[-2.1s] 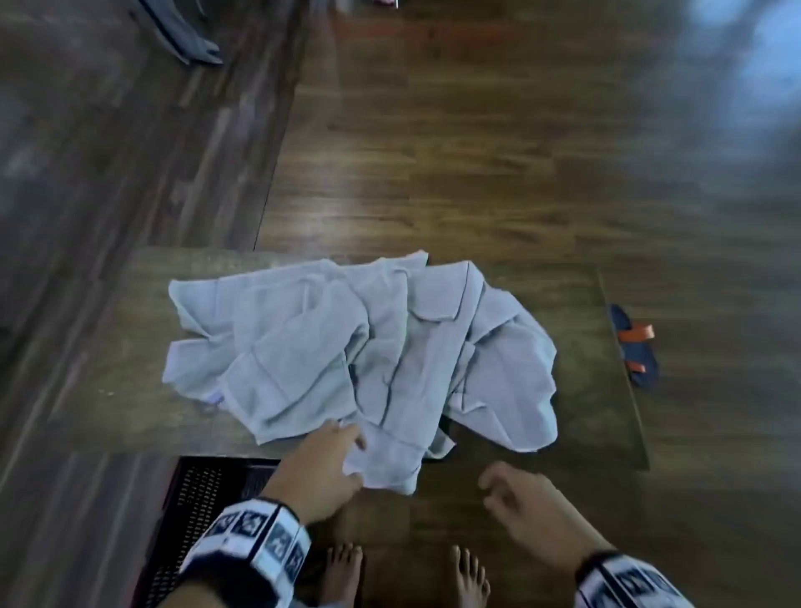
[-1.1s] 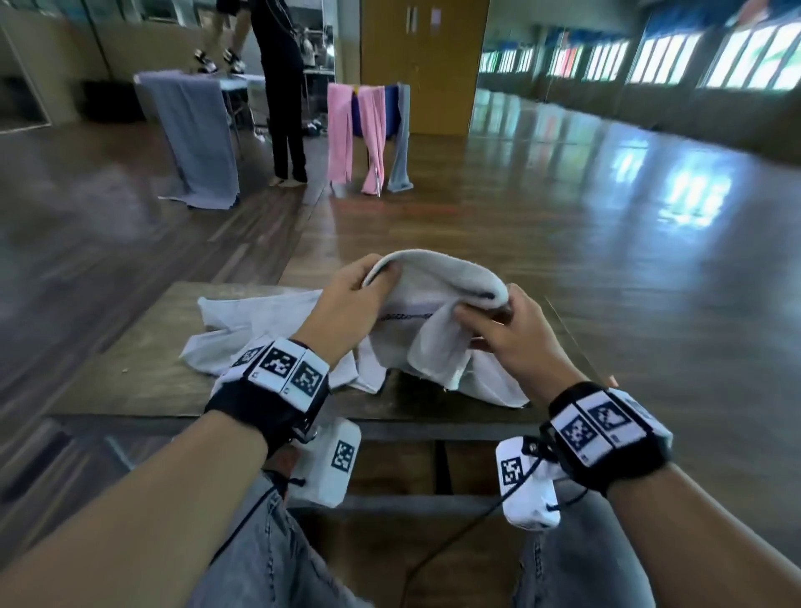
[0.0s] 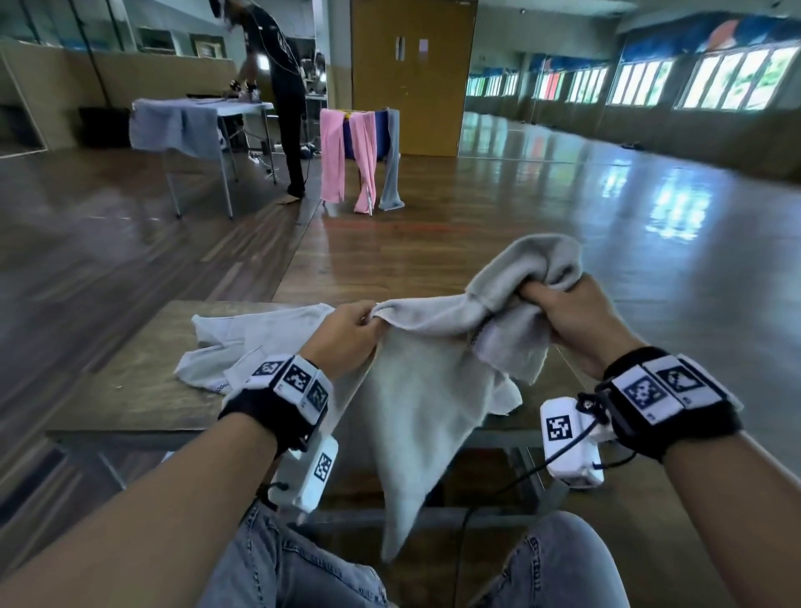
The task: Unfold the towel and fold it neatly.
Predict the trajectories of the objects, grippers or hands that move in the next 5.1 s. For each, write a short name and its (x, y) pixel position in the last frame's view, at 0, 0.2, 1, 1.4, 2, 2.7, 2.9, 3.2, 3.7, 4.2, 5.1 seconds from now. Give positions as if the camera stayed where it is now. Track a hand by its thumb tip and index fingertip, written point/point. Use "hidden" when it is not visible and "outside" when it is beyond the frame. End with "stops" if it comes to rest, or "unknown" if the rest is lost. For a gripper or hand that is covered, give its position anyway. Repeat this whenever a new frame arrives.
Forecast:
light grey towel with checkered stripe: (444, 364) (424, 352) (435, 362) (444, 346) (458, 382) (445, 433) (443, 433) (437, 428) (456, 407) (460, 246) (461, 269)
left hand: (383, 314)/(379, 332) (389, 274)/(385, 296) (450, 389)/(441, 386) (409, 334)/(400, 329) (393, 342)/(376, 360) (393, 409)/(375, 425) (398, 407)/(391, 417) (406, 400)/(399, 414) (424, 351)/(399, 356) (416, 206)/(411, 220) (412, 248)/(412, 263)
right hand: (515, 285)/(517, 290) (507, 282)/(504, 270) (454, 381)/(450, 357) (513, 353)/(513, 356) (531, 374)/(535, 403) (500, 419)/(514, 443) (483, 409)/(502, 428) (466, 398)/(474, 421) (484, 352)/(507, 371) (521, 215)/(523, 234) (527, 254)/(521, 243)

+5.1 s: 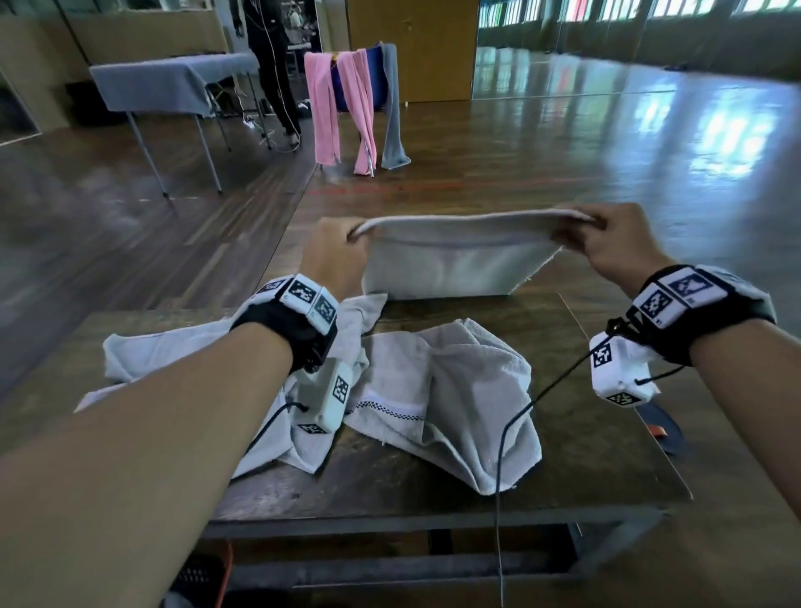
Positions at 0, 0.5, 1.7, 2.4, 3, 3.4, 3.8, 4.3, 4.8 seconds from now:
light grey towel with checkered stripe: (457, 253) (457, 320) (452, 582) (448, 451) (431, 446) (431, 442) (438, 454) (470, 470) (455, 447)
left hand: (369, 233)/(368, 258) (311, 333)/(348, 321) (316, 596)/(299, 603) (347, 340)/(344, 346) (372, 348)/(355, 357) (361, 382)/(359, 385) (450, 355)/(449, 336) (513, 360)/(498, 352) (459, 343)/(453, 342)
right hand: (558, 228)/(547, 210) (582, 309)/(560, 299) (653, 575)/(633, 597) (565, 346)/(576, 364) (514, 353)/(518, 367) (504, 321)/(508, 335) (496, 349)/(506, 360) (508, 359)/(504, 359) (486, 342)/(481, 334)

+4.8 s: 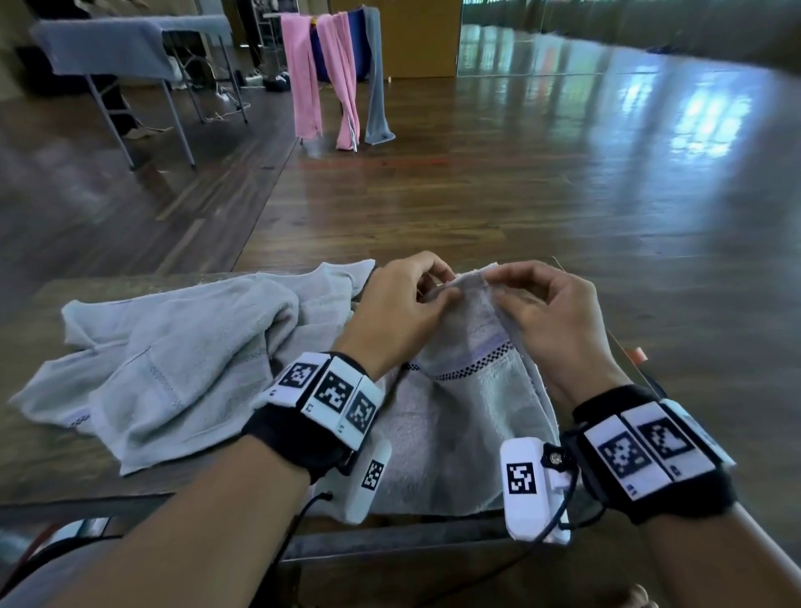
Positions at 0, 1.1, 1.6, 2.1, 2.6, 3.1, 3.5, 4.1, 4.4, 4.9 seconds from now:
light grey towel with checkered stripe: (457, 401) (448, 404) (447, 409) (447, 409) (445, 394) (439, 400) (447, 323) (461, 384) (457, 400) (457, 364)
left hand: (461, 288)/(453, 288) (462, 288)/(451, 293) (470, 296)/(452, 323) (438, 323)/(387, 331) (348, 306)/(334, 317) (337, 298)/(337, 293) (331, 210)/(333, 222) (347, 373)/(333, 383) (350, 390)/(342, 390) (365, 320)/(357, 327)
right hand: (489, 290)/(485, 277) (474, 292)/(465, 284) (467, 294)/(464, 289) (521, 264)/(523, 265) (576, 270)/(582, 265) (576, 280)/(581, 284) (608, 225)/(613, 233) (633, 369)/(619, 384) (596, 407)/(594, 402) (549, 326)/(553, 330)

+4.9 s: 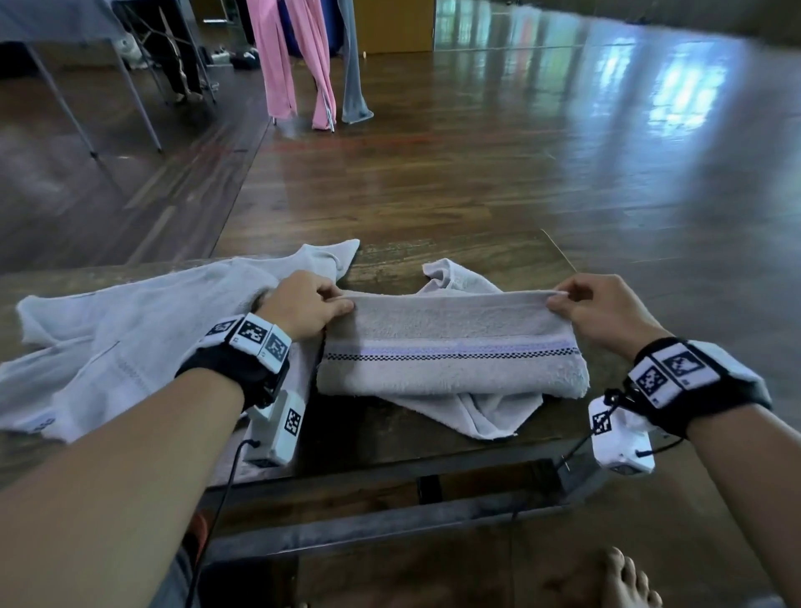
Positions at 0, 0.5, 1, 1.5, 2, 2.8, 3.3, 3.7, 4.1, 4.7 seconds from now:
light grey towel with checkered stripe: (451, 343) (446, 345) (459, 292) (460, 343) (461, 340) (464, 332) (457, 333) stops
left hand: (353, 302)/(344, 310) (354, 308)/(350, 314) (351, 236)/(347, 227) (352, 362)/(346, 341) (352, 348)/(337, 358) (454, 353)/(449, 336) (451, 353)/(451, 306) (452, 365)/(421, 302) (428, 362)/(386, 302) (376, 336)/(350, 339)
right hand: (544, 300)/(549, 303) (523, 304)/(524, 310) (573, 237)/(577, 235) (575, 393)/(585, 371) (576, 365)/(583, 359) (481, 361)/(475, 342) (454, 358)/(455, 304) (463, 366)/(488, 303) (485, 367)/(526, 310) (422, 381)/(436, 322)

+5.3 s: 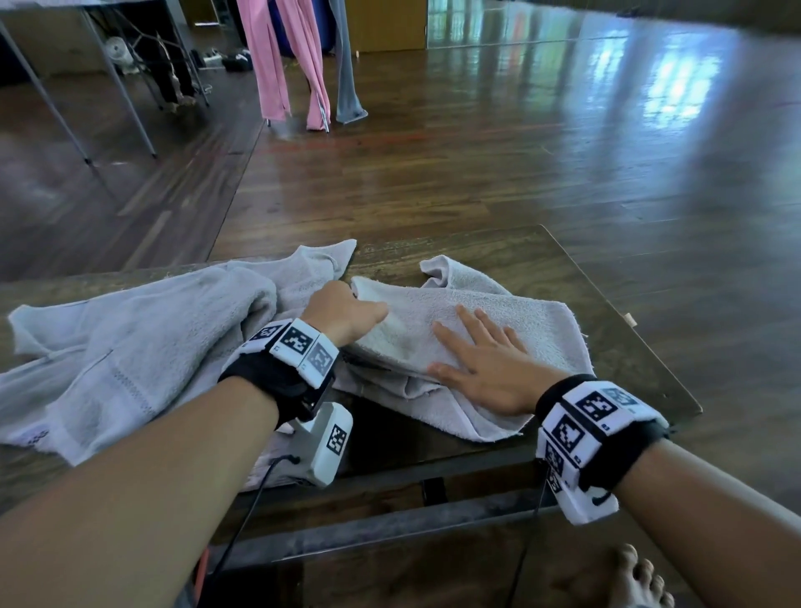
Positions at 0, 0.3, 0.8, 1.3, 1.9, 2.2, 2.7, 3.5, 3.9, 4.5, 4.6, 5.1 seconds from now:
light grey towel with checkered stripe: (457, 330) (464, 319) (541, 332) (551, 334) (550, 334) (527, 327) (524, 333) (487, 303) (430, 292) (218, 263) (63, 273) hidden
left hand: (380, 311)/(354, 311) (429, 276)/(413, 282) (555, 358)/(550, 319) (567, 380)/(565, 358) (576, 342)/(569, 332) (532, 338)/(521, 311) (541, 316)/(517, 319) (480, 301)/(470, 290) (416, 266)/(403, 279) (140, 211)/(156, 221) outside outside
right hand: (429, 366)/(433, 323) (468, 290)/(478, 327) (565, 317)/(558, 327) (589, 338)/(598, 353) (595, 354)/(609, 368) (538, 337)/(540, 306) (546, 331)/(550, 308) (502, 267)/(504, 307) (485, 243)/(486, 257) (369, 187)/(382, 132) (301, 189)/(308, 117) outside

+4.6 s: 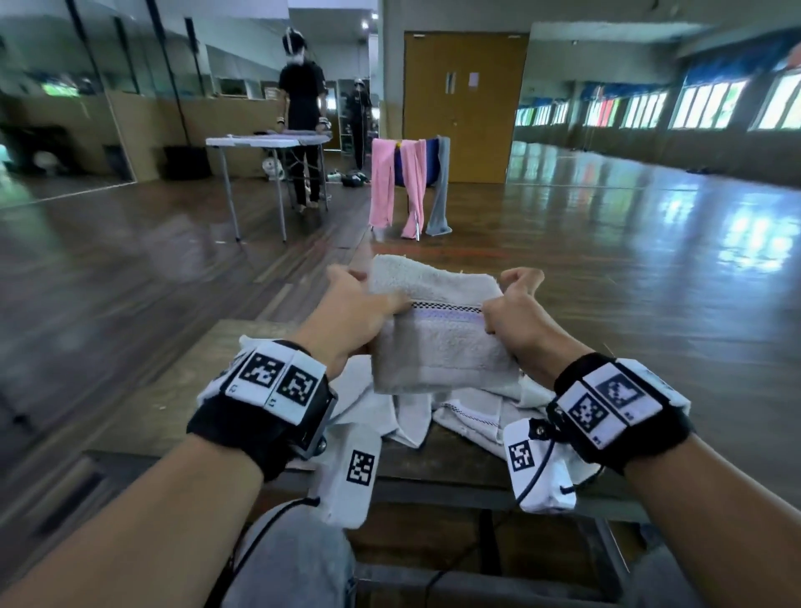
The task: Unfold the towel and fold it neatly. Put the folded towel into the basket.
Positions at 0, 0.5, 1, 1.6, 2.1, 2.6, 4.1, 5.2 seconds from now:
light grey towel with checkered stripe: (441, 326) (157, 440) outside outside outside hidden hidden hidden
light grey towel with checkered stripe: (482, 416) (482, 416) (482, 416) (482, 416) (482, 416) (482, 416) (544, 398) (585, 418)
left hand: (409, 298)/(376, 281) (141, 423)/(137, 420) outside outside outside (331, 338)/(323, 357) (523, 388)/(514, 387) (581, 415)/(570, 407)
right hand: (492, 307)/(501, 281) (243, 385)/(242, 350) outside/(158, 589) outside (134, 565)/(135, 566) (367, 283)/(363, 292) (553, 441)/(557, 404) (590, 416)/(591, 405)

